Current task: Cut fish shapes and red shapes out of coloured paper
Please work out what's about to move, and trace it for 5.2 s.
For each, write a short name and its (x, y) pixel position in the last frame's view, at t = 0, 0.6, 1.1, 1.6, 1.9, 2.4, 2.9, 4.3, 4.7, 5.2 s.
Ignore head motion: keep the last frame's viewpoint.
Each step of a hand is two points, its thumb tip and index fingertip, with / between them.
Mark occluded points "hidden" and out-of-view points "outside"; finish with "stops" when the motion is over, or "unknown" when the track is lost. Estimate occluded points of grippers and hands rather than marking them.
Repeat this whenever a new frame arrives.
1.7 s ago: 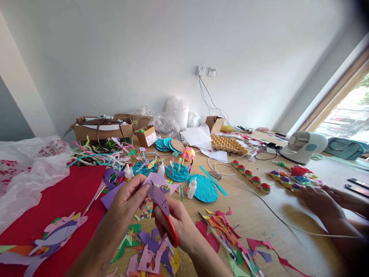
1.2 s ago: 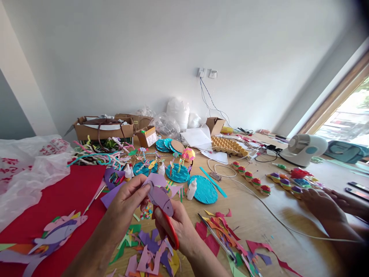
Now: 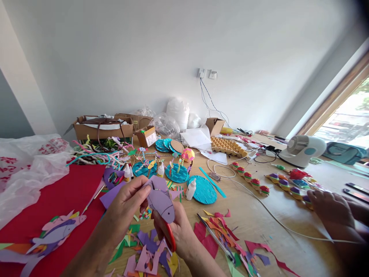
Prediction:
purple paper fish: (161, 202) (158, 205) (150, 212) (143, 218) (144, 218) (140, 223) (141, 221) (128, 216) (127, 218) (129, 200)
red-handled scissors: (166, 229) (166, 228) (165, 228) (162, 222) (163, 223) (162, 223) (162, 222) (162, 221) (163, 222) (164, 218)
left hand: (151, 186)/(149, 199) (150, 186)/(147, 199) (147, 188)/(143, 201) (146, 191)/(141, 202) (147, 193)/(142, 203) (144, 195)/(136, 206) (147, 192)/(141, 203) (145, 188)/(138, 201) (145, 191)/(136, 203) (139, 179)/(137, 188)

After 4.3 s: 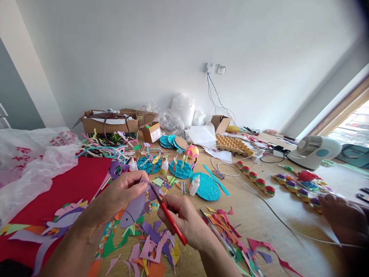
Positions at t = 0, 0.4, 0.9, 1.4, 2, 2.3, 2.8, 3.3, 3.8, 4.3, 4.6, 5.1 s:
purple paper fish: (135, 206) (133, 208) (136, 192) (158, 169) (135, 179) (135, 181) (135, 181) (135, 181) (135, 180) (135, 177) (134, 174) (135, 174)
red-handled scissors: (167, 213) (168, 214) (169, 211) (176, 200) (166, 208) stops
left hand: (151, 181)/(144, 193) (151, 184)/(142, 195) (145, 171)/(143, 181) (164, 192)/(162, 176) (152, 176)/(148, 189) (153, 178)/(148, 187) (154, 178)/(151, 181) (155, 178)/(153, 183) (154, 179)/(153, 187) (152, 178)/(153, 186) (152, 179)/(152, 188) (150, 175)/(150, 180)
right hand: (156, 210)/(167, 221) (156, 210)/(167, 221) (157, 206)/(168, 218) (170, 187)/(168, 207) (155, 201)/(162, 216) (154, 204)/(161, 215) (153, 201)/(161, 214) (152, 201)/(163, 215) (152, 202)/(163, 216) (152, 204)/(163, 218) stops

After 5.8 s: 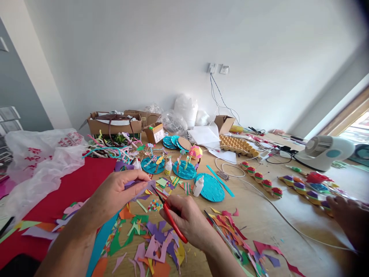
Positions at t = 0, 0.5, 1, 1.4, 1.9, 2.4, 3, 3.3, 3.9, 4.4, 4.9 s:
purple paper fish: (137, 185) (145, 200) (156, 201) (150, 205) (154, 204) (157, 201) (143, 215) (146, 210) (145, 212) (152, 207) (158, 212)
red-handled scissors: (169, 214) (173, 209) (174, 208) (174, 208) (175, 210) (174, 210) (175, 219) (179, 215) (176, 217) (185, 197) (178, 196)
left hand: (150, 183)/(152, 186) (159, 183)/(154, 189) (161, 180)/(158, 189) (160, 181)/(156, 189) (162, 182)/(158, 191) (163, 181)/(160, 188) (156, 188)/(148, 201) (154, 185)/(150, 197) (157, 187)/(149, 197) (163, 194)/(158, 204) (164, 203)/(163, 210)
right hand: (159, 209)/(173, 220) (159, 205)/(167, 215) (165, 199)/(165, 215) (164, 202)/(165, 216) (164, 201)/(166, 215) (160, 199)/(165, 214) (162, 212)/(171, 228) (168, 211)/(171, 223) (160, 212)/(171, 223) (166, 201)/(173, 199) (167, 202)/(171, 199)

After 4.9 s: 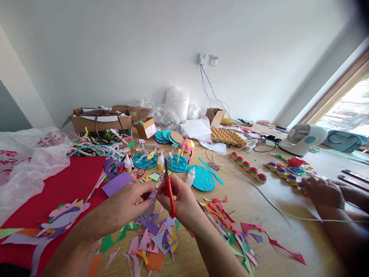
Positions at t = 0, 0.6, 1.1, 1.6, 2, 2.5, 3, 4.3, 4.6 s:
purple paper fish: (148, 206) (148, 196) (148, 178) (125, 171) (125, 172) (123, 174) (124, 175) stops
red-handled scissors: (168, 189) (171, 188) (180, 183) (172, 197) (171, 204) (170, 206) (171, 206) (174, 208) (175, 208)
left hand: (154, 196)/(153, 204) (157, 189)/(157, 192) (164, 181)/(166, 181) (138, 175)/(141, 178) (139, 179)/(142, 181) (139, 183)/(140, 182) (140, 184)/(140, 185) (141, 183)/(143, 185) (142, 183)/(145, 185)
right hand: (157, 196)/(161, 192) (157, 195)/(165, 192) (161, 185)/(169, 183) (159, 195)/(173, 205) (158, 206)/(174, 212) (158, 204)/(177, 214) (163, 204)/(178, 213) (167, 204)/(179, 213) (168, 205)/(178, 212)

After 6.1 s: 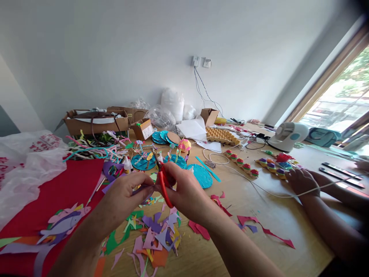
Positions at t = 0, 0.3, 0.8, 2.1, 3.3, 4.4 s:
purple paper fish: (141, 190) (153, 190) (160, 186) (159, 188) (161, 188) (166, 202)
red-handled scissors: (162, 180) (179, 177) (188, 195) (196, 212) (196, 212) (189, 183)
left hand: (157, 185)/(156, 193) (165, 182)/(160, 188) (173, 184)/(169, 193) (176, 190)/(172, 196) (179, 191)/(172, 197) (179, 189)/(171, 193)
right hand: (158, 186)/(163, 185) (163, 186)/(170, 180) (177, 196)/(187, 199) (190, 211)/(201, 216) (190, 211)/(201, 218) (173, 192)/(179, 186)

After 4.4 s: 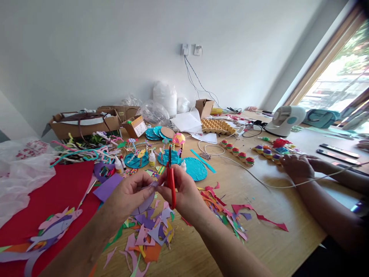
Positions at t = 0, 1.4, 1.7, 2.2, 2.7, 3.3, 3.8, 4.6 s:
purple paper fish: (146, 200) (133, 195) (135, 198) (137, 202) (138, 202) (139, 204) (134, 208) (124, 213)
red-handled scissors: (171, 178) (162, 189) (159, 202) (160, 204) (162, 205) (165, 207) (165, 209) (166, 215)
left hand: (160, 185)/(153, 190) (141, 174)/(140, 183) (142, 175)/(142, 184) (144, 178)/(143, 188) (149, 178)/(144, 190) (151, 182)/(144, 192) (150, 182)/(142, 194) (148, 192)/(141, 202)
right hand: (153, 189)/(161, 182) (152, 186)/(160, 191) (150, 198)/(156, 208) (150, 202)/(157, 209) (151, 201)/(159, 210) (150, 202)/(162, 212) (148, 204)/(163, 216) (152, 214)/(169, 220)

